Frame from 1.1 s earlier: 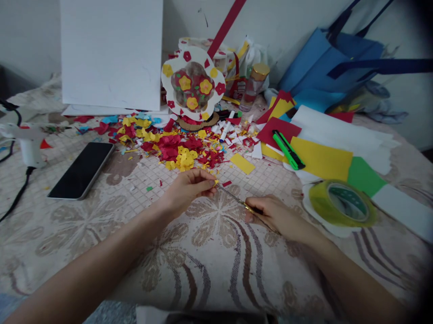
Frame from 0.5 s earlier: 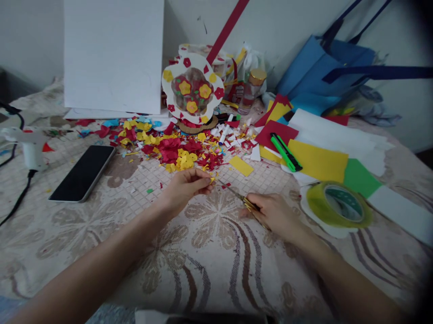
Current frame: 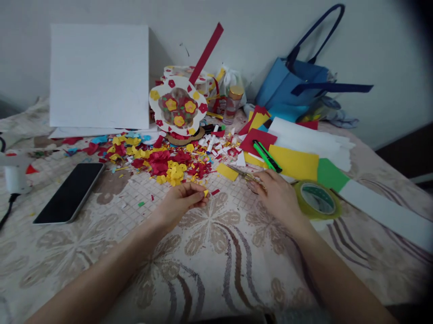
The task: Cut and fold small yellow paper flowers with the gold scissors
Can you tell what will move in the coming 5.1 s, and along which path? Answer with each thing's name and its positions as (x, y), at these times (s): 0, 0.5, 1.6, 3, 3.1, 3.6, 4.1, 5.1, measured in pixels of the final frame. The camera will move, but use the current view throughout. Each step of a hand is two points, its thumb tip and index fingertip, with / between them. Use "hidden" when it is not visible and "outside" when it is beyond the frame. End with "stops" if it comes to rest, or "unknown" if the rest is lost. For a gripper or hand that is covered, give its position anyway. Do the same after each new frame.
small yellow paper flower: (205, 193) (211, 199) (212, 198) (214, 197) (212, 197) (213, 197) (214, 201) (167, 163)
left hand: (208, 194)/(204, 192) (213, 200)/(209, 198) (213, 201)/(209, 196) (213, 197)/(209, 195) (213, 199)/(209, 195) (214, 199)/(211, 198) (215, 201)/(210, 200) (170, 166)/(167, 167)
right hand: (252, 184)/(252, 181) (212, 195)/(215, 198) (214, 201)/(218, 201) (218, 201)/(220, 206) (219, 197)/(219, 204) (216, 202)/(217, 206) (217, 203)/(218, 208) (228, 181)/(228, 179)

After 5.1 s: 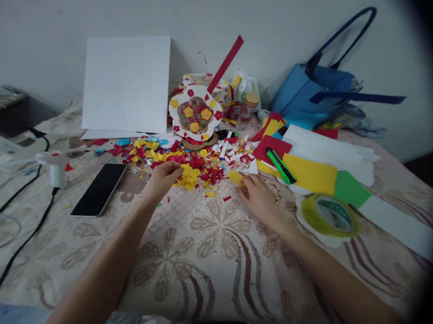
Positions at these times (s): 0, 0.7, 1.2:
small yellow paper rectangle: (236, 177) (234, 175) (224, 192)
left hand: (187, 171)/(184, 171) (192, 176)/(196, 170) (223, 205)/(224, 187)
right hand: (240, 188)/(240, 186) (243, 185)/(241, 184) (242, 199)/(230, 193)

